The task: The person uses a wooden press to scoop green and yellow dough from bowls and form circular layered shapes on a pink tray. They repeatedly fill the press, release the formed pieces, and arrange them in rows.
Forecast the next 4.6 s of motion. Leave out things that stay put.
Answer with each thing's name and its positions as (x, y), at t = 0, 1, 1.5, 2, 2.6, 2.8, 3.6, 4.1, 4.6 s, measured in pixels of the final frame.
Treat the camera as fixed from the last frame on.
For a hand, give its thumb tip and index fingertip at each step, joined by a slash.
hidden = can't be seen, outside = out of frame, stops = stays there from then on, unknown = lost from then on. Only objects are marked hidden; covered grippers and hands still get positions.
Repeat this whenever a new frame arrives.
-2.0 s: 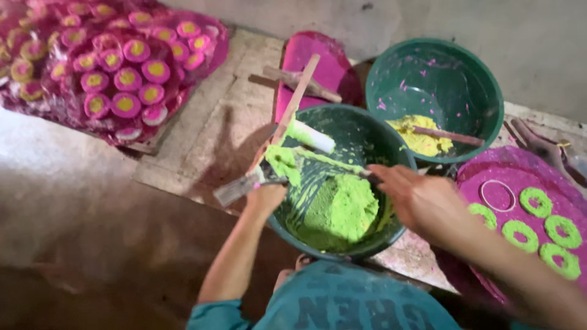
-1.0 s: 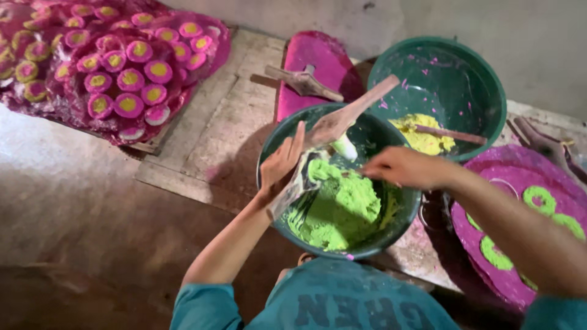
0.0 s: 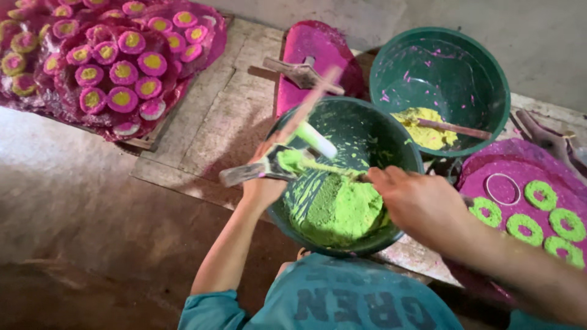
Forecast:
wooden press with green dough: (283, 158) (270, 125) (467, 259) outside outside outside outside outside outside
wooden spatula with green dough: (344, 171) (340, 206) (346, 211) (353, 217) stops
thin white ring: (503, 189) (503, 189) (503, 189) (503, 189) (503, 189) (503, 189) (522, 225) outside hidden
round pink tray: (523, 215) (523, 215) (523, 215) (523, 215) (527, 243) (523, 241) (546, 236) stops
left hand: (299, 169)/(294, 148) (288, 141)/(283, 125) (408, 265)/(414, 234) outside (466, 194)/(466, 184) (454, 229)/(445, 213) (517, 249)/(519, 198) (568, 182)/outside (497, 157)/(512, 163)
right hand: (382, 196)/(370, 176) (354, 215)/(349, 187) (563, 265)/(562, 195) outside outside outside outside outside outside

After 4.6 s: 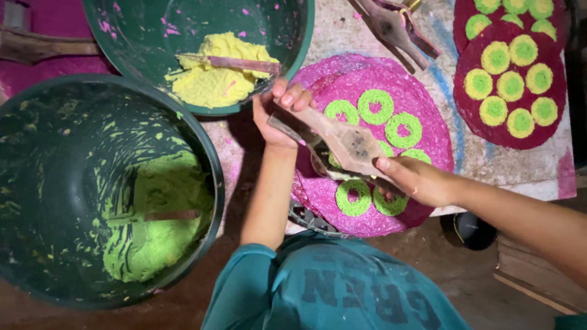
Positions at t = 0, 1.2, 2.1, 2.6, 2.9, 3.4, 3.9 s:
wooden press with green dough: (344, 147) (458, 138) outside (337, 8) (333, 14) stops
wooden press with yellow dough: (394, 26) (394, 26) (394, 26) (394, 26) (389, 25) (403, 62) (349, 120)
thin white ring: hidden (330, 155) (275, 176) (256, 208) (261, 207) (257, 209) (254, 210)
left hand: (260, 95)/(277, 99) (334, 164)/(326, 110) (284, 199)/(259, 157) (276, 215)/(250, 184) (278, 211)/(257, 188) (325, 108)/(335, 69) (295, 81)/(303, 97)
right hand: (382, 160)/(383, 192) (492, 166)/(446, 173) (396, 33)/(383, 50) (325, 30)/(349, 21) (401, 58)/(422, 38) (456, 87)/(424, 118) (386, 142)/(384, 160)

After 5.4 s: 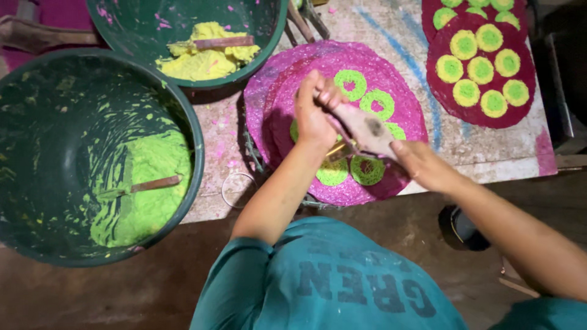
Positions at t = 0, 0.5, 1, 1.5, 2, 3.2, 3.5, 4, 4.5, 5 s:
wooden press with yellow dough: (365, 130) (379, 113) (388, 111) (407, 96) outside outside outside outside outside outside
wooden spatula with yellow dough: (216, 43) (216, 43) (216, 43) (216, 43) (216, 43) (199, 64) (188, 51) (76, 25) (120, 50) (121, 51)
left hand: (311, 77)/(316, 95) (328, 62)/(332, 79) (333, 95)/(342, 100) (342, 138)/(350, 109) (206, 324)/(227, 279) (88, 116)/(93, 111) (70, 123)/(73, 118) (57, 108)/(70, 102) (86, 55)/(90, 51) (97, 72)/(103, 67)
right hand: (393, 143)/(393, 168) (400, 126)/(398, 128) (409, 126)/(403, 136) (412, 131)/(411, 136) (251, 322)/(249, 273) (220, 81)/(204, 62) (208, 61)/(198, 56) (131, 48)/(90, 8) (149, 78)/(139, 51) (146, 65)/(133, 44)

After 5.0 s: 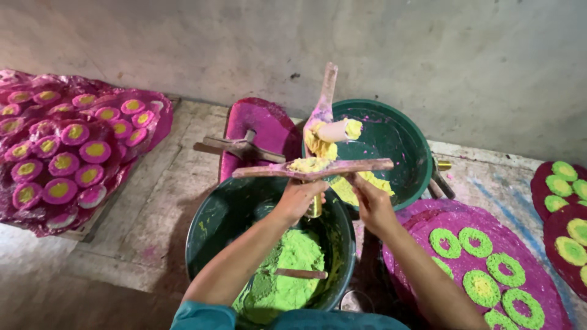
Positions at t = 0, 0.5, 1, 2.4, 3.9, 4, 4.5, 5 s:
wooden press with yellow dough: (316, 154) (307, 183) (269, 188) (265, 180) (224, 185) (246, 186) (325, 237) (279, 290)
wooden spatula with yellow dough: (347, 178) (346, 193) (309, 175) (309, 196) (362, 166) (370, 182) (378, 186) (386, 191)
left hand: (323, 186)/(323, 183) (302, 201)/(291, 159) (284, 199)/(267, 171) (272, 178)/(260, 161) (232, 207)/(230, 187) (251, 219)/(250, 199) (300, 271)/(305, 247) (297, 304)/(290, 282)
right hand: (354, 188)/(354, 175) (371, 201)/(347, 187) (336, 217)/(320, 177) (327, 224)/(320, 207) (374, 175)/(372, 173) (372, 182)/(369, 170) (388, 195)/(375, 173) (323, 293)/(319, 271)

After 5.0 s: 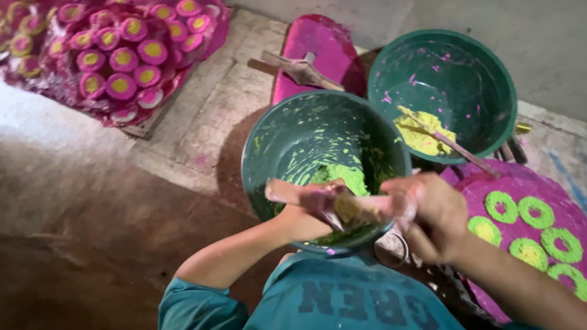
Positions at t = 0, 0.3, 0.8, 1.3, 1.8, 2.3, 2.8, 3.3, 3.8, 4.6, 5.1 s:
wooden press with yellow dough: (344, 206) (349, 231) (426, 232) outside outside outside outside (571, 283) outside outside outside
round pink tray: (518, 243) (518, 243) (518, 243) (517, 253) (533, 251) (524, 254) (545, 249) stops
left hand: (353, 225)/(348, 203) (361, 248)/(370, 222) (415, 267)/(434, 240) (457, 284)/(427, 249) (449, 262)/(428, 236) (445, 220)/(450, 198) (556, 226)/outside (509, 209)/(526, 217) (575, 238)/outside outside (585, 202)/outside
right hand: (399, 217)/(409, 192) (369, 255)/(376, 232) (471, 298)/(442, 252) outside outside outside outside outside outside outside outside

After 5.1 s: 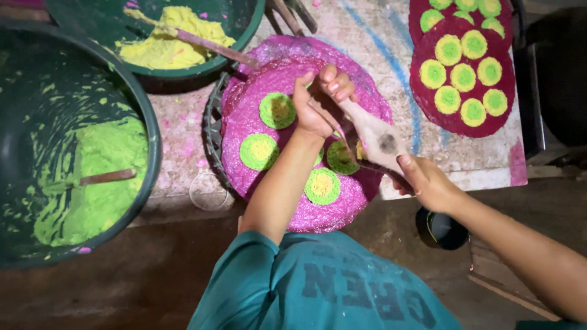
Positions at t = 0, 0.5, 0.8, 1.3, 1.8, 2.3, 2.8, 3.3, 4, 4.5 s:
wooden press with yellow dough: (371, 138) (391, 110) (382, 92) (365, 79) (341, 70) (357, 65) (381, 52) (172, 5) (160, 32) (50, 197)
left hand: (310, 75)/(325, 84) (331, 37)/(348, 42) (323, 22)/(337, 34) (298, 4)/(330, 13) outside/(295, 13) (300, 28)/(328, 46) (320, 70)/(326, 44) outside outside (110, 195)/(133, 184)
right hand: (407, 154)/(402, 184) (426, 126)/(406, 155) (411, 111)/(405, 140) (397, 97)/(383, 122) (370, 81)/(373, 107) (390, 86)/(385, 110) (411, 82)/(387, 114) (205, 19)/(234, 57) (182, 45)/(216, 68) (71, 224)/(102, 167)

